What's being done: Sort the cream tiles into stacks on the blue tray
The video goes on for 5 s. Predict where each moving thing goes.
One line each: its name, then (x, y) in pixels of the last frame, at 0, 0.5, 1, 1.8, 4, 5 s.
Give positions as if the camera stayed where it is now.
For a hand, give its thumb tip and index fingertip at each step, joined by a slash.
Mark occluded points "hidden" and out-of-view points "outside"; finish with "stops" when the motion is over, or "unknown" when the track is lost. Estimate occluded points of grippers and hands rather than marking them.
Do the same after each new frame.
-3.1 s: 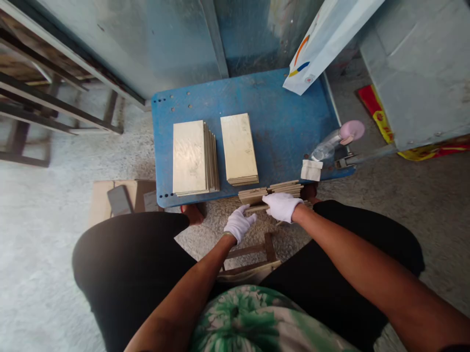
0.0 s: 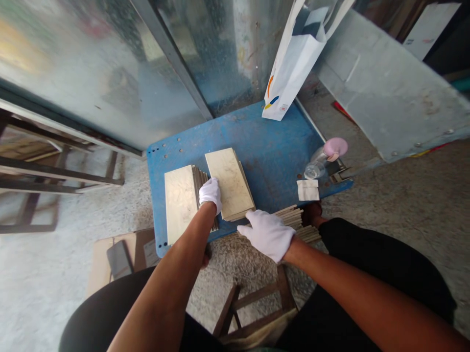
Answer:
cream rectangular tile: hidden hidden hidden hidden (263, 244) (248, 261)
left hand: (217, 180)/(222, 180) (218, 184)/(221, 188) (214, 188)/(213, 190) (230, 208)/(226, 205) (259, 245)/(255, 243) (235, 254)/(232, 252)
right hand: (239, 227)/(249, 225) (244, 234)/(254, 228) (253, 214)/(258, 202) (246, 220)/(246, 209) (252, 205)/(255, 200) (247, 217)/(254, 220)

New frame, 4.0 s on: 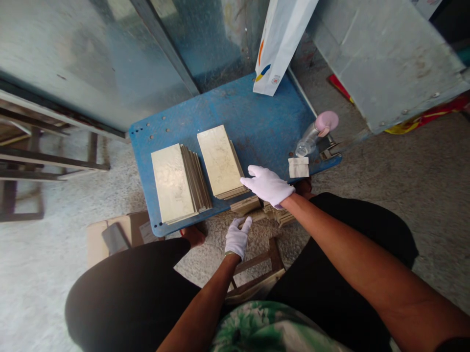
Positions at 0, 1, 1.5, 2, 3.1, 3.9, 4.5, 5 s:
cream rectangular tile: (253, 217) (237, 228) (219, 194) (222, 184) (211, 158) (212, 159) (218, 159) (218, 159)
left hand: (250, 219)/(247, 218) (225, 225)/(223, 224) unknown
right hand: (241, 180)/(245, 176) (236, 191)/(243, 195) (232, 173)/(241, 190) (235, 164)/(246, 182) (229, 172)/(229, 169) (230, 175)/(237, 166) (241, 166)/(244, 173) (240, 167)/(244, 175)

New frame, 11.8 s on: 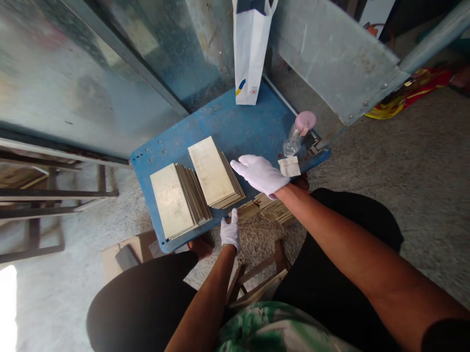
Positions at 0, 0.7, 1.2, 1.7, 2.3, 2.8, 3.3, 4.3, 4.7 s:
cream rectangular tile: hidden hidden hidden hidden (242, 213) (242, 213) (243, 216) (247, 220) (236, 237)
right hand: (231, 162)/(243, 173) (229, 166)/(238, 176) (228, 167)/(241, 176) (228, 170)/(238, 179) (249, 218)/(246, 208) (248, 219)/(246, 206) (248, 221)/(247, 208) (249, 212)/(254, 211) (246, 218)/(257, 220)

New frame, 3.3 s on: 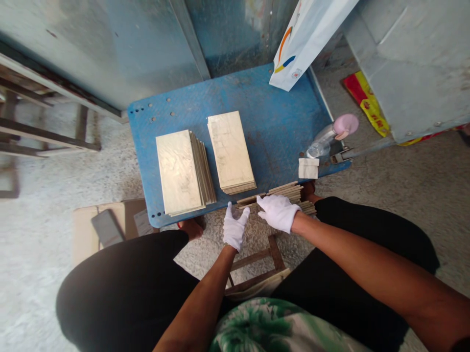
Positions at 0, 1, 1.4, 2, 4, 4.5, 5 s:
cream rectangular tile: (251, 206) (253, 211) (247, 228) (235, 169) (228, 150) (224, 149) (224, 149)
left hand: (247, 210)/(230, 203) (246, 219)/(248, 213) (242, 226)/(246, 219) (217, 148)/(220, 152) unknown
right hand: (260, 213)/(259, 199) (264, 204)/(267, 204) (263, 210)/(272, 214) (247, 162)/(246, 165) (236, 156)/(246, 137) (255, 171)/(254, 172) (257, 200)/(260, 199)

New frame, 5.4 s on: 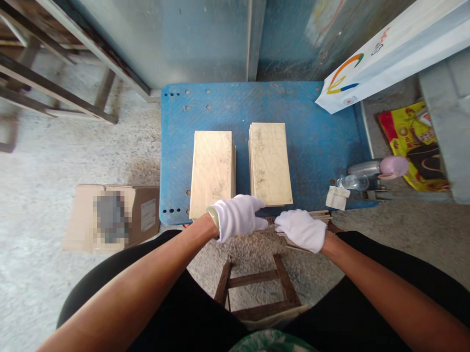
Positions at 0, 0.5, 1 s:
cream rectangular tile: (273, 223) (282, 236) (279, 181)
left hand: (267, 224)/(263, 209) (282, 240)/(285, 234) (280, 164)/(281, 165)
right hand: (276, 228)/(281, 229) (309, 203)/(310, 209) unknown

